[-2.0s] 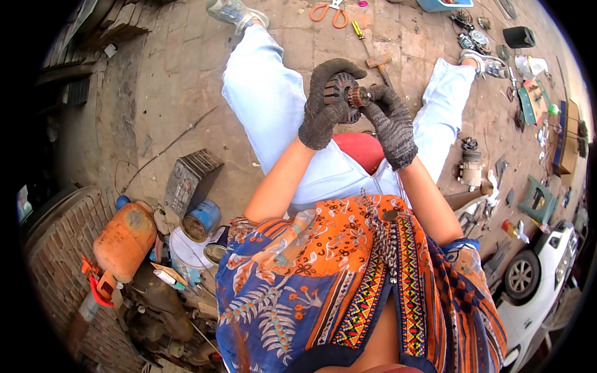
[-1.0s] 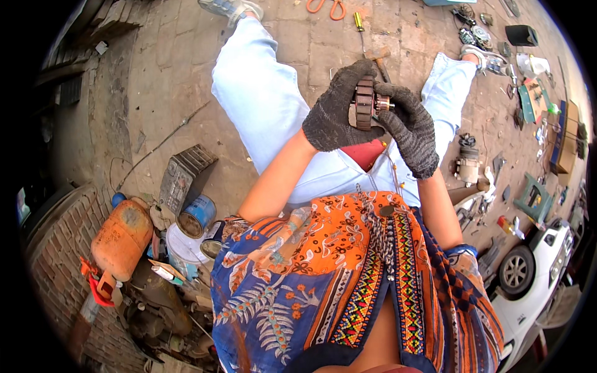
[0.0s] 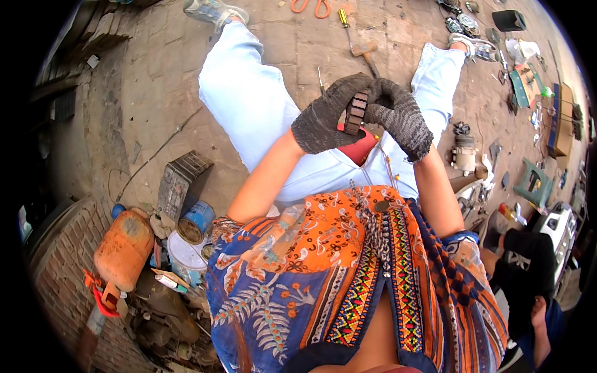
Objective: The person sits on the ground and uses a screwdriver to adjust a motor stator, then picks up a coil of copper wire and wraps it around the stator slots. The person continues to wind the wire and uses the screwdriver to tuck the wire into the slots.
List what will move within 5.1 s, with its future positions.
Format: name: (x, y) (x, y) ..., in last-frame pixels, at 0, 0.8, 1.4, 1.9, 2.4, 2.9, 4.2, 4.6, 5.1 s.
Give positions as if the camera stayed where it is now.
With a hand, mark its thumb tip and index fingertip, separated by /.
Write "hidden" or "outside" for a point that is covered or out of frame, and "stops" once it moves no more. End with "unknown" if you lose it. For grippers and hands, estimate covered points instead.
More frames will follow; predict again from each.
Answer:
slotted motor armature (stator): (355, 113) (352, 107) (352, 110) (353, 108) (349, 106) (351, 106) (329, 83) (280, 74) (299, 106)
small yellow-and-black screwdriver: (321, 84) (321, 84) (321, 84) (321, 84) (321, 84) (321, 84) (321, 84) (321, 84) (322, 70)
left hand: (362, 132)/(367, 83) (359, 133)/(363, 81) (357, 136)/(362, 85) (360, 138)/(368, 85) (352, 129)/(363, 83) (351, 126)/(367, 80) (336, 101)/(333, 57) (251, 70)/(276, 51) (245, 106)/(286, 91)
right hand: (364, 109)/(369, 99) (365, 108)/(368, 96) (366, 123)/(368, 97) (370, 98)/(371, 96) (366, 89)/(365, 90) (384, 88)/(379, 88) (405, 78)/(388, 80) (346, 102)/(350, 103) (325, 117)/(337, 114)

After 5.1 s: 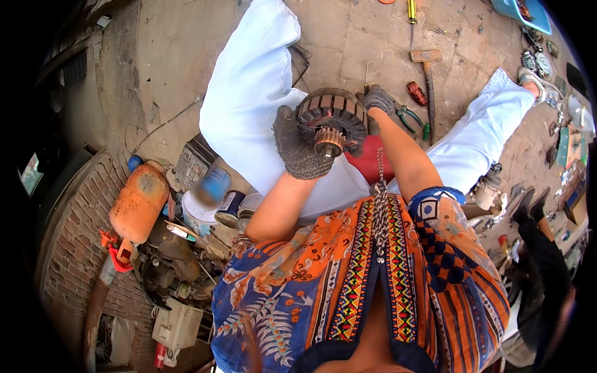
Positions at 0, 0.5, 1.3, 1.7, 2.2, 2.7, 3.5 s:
slotted motor armature (stator): (331, 119) (342, 147) (369, 150) (381, 133) (350, 132) (321, 127) (315, 94)
small yellow-and-black screwdriver: (367, 86) (384, 100) (400, 231) (407, 236) (430, 235) (408, 243) hidden
left hand: (269, 109)/(319, 98) (278, 128)/(343, 117) (344, 126)/(377, 124) (360, 121)/(374, 106) (301, 95)/(334, 115) (291, 86)/(315, 117) (276, 77)/(328, 63)
right hand: (360, 96)/(373, 95) (414, 92)/(409, 80) (430, 212)/(437, 197) (434, 215)/(441, 196) (455, 206)/(459, 189) (437, 215)/(443, 203) (254, 294)/(224, 296)

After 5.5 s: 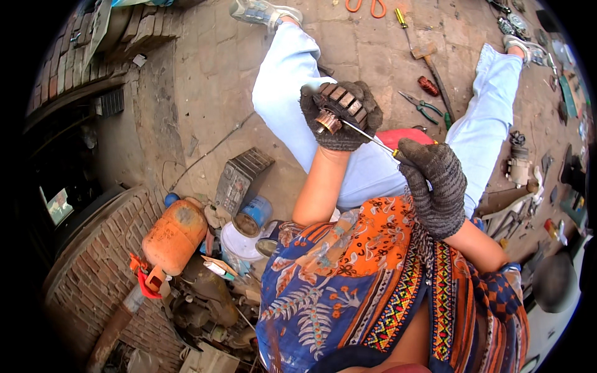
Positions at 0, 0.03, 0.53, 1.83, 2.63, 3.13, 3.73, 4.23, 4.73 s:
slotted motor armature (stator): (340, 106) (340, 106) (343, 105) (383, 102) (364, 96) (359, 90) (369, 93) (379, 97) (398, 48)
small yellow-and-black screwdriver: (386, 148) (386, 148) (384, 144) (413, 132) hidden hidden (412, 88) stops
left hand: (302, 88)/(319, 103) (301, 88)/(318, 104) (302, 89)/(322, 104) (368, 118)/(381, 82) (400, 121)/(395, 91) (390, 114)/(389, 90) (386, 96)/(386, 84) (423, 53)/(426, 52) unknown
right hand: (405, 169)/(406, 147) (405, 169)/(406, 147) (398, 165)/(399, 142) (424, 150)/(408, 141) (401, 110)/(405, 93) (398, 110)/(400, 102) (400, 100)/(397, 94) (458, 87)/(447, 81) unknown

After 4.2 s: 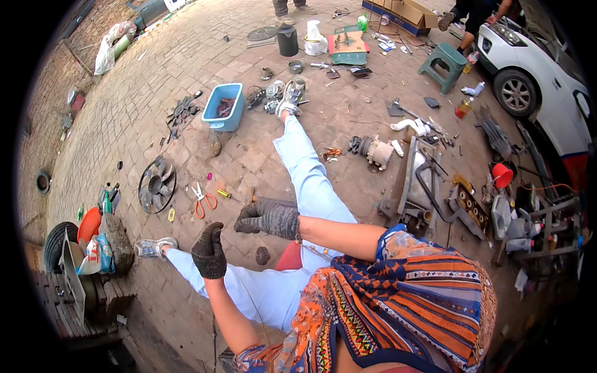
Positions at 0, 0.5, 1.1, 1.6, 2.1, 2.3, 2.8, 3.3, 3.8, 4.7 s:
slotted motor armature (stator): (262, 255) (237, 218) stops
coil of copper wire: (273, 215) (273, 215) (273, 215) (276, 217) (247, 209) (232, 212) (242, 216) (240, 216) (240, 221) (237, 230)
left hand: (217, 232)/(221, 227) (169, 136)/(163, 130) (167, 192)/(174, 194) (194, 231)/(204, 227) (212, 233)/(216, 227) (228, 233)/(229, 226) (259, 259)/(259, 251) (257, 259)/(255, 252) (252, 259)/(248, 256) (249, 259)/(245, 257)
right hand: (241, 227)/(239, 229) (228, 166)/(208, 159) (245, 178)/(244, 178) (283, 221)/(279, 209) (251, 218)/(251, 208) (241, 227)/(238, 214) (255, 231)/(251, 204) (254, 229)/(249, 206) (256, 231)/(248, 206) (246, 243)/(245, 218)

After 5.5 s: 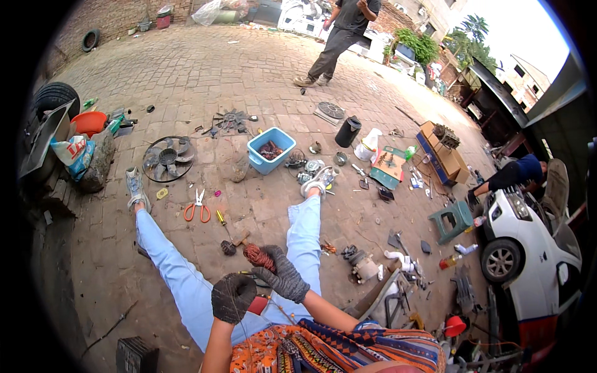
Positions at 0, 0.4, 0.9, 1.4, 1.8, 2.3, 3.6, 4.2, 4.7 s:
coil of copper wire: (259, 257) (261, 258) (262, 258) (264, 260) (262, 259) (268, 261) (259, 264) (269, 266) (265, 266)
left hand: (253, 288)/(250, 283) (259, 287)/(256, 282) (259, 288)/(258, 281) (258, 287)/(255, 276) (259, 287)/(242, 251) (259, 277)/(253, 258) (268, 281)/(272, 245) (270, 282)/(271, 248) (263, 283)/(260, 247)
right hand: (254, 272)/(262, 247) (256, 272)/(264, 247) (257, 274)/(263, 243) (259, 272)/(264, 248) (268, 265)/(264, 256) (279, 251)/(259, 259) (272, 260)/(272, 252) (318, 236)/(274, 230) (254, 279)/(243, 259)

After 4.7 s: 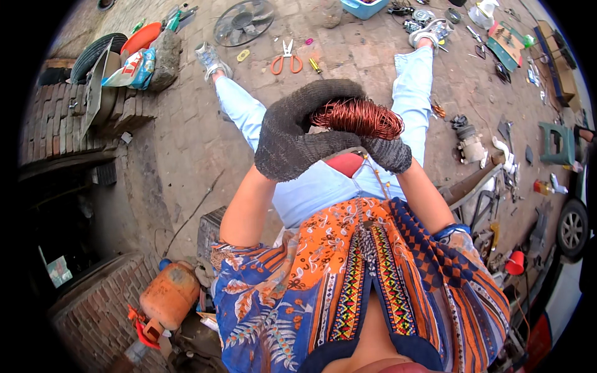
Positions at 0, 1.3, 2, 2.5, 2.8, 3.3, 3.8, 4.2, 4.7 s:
coil of copper wire: (358, 119) (327, 131) (328, 130) (326, 122) (325, 123) (344, 134) (347, 119) (342, 117) (352, 128)
left hand: (353, 144)/(352, 92) (324, 145)/(321, 113) (316, 144)/(323, 115) (317, 131)/(324, 103) (319, 133)/(318, 102) (344, 150)/(338, 112) (350, 143)/(348, 103) (335, 130)/(334, 101) (358, 144)/(351, 111)
right hand: (345, 135)/(333, 109) (358, 112)/(353, 111) (359, 99)/(353, 105) (366, 105)/(356, 107) (363, 120)/(355, 118) (368, 76)/(367, 85) (376, 70)/(375, 83) (382, 81)/(380, 92) (402, 95)/(401, 105)

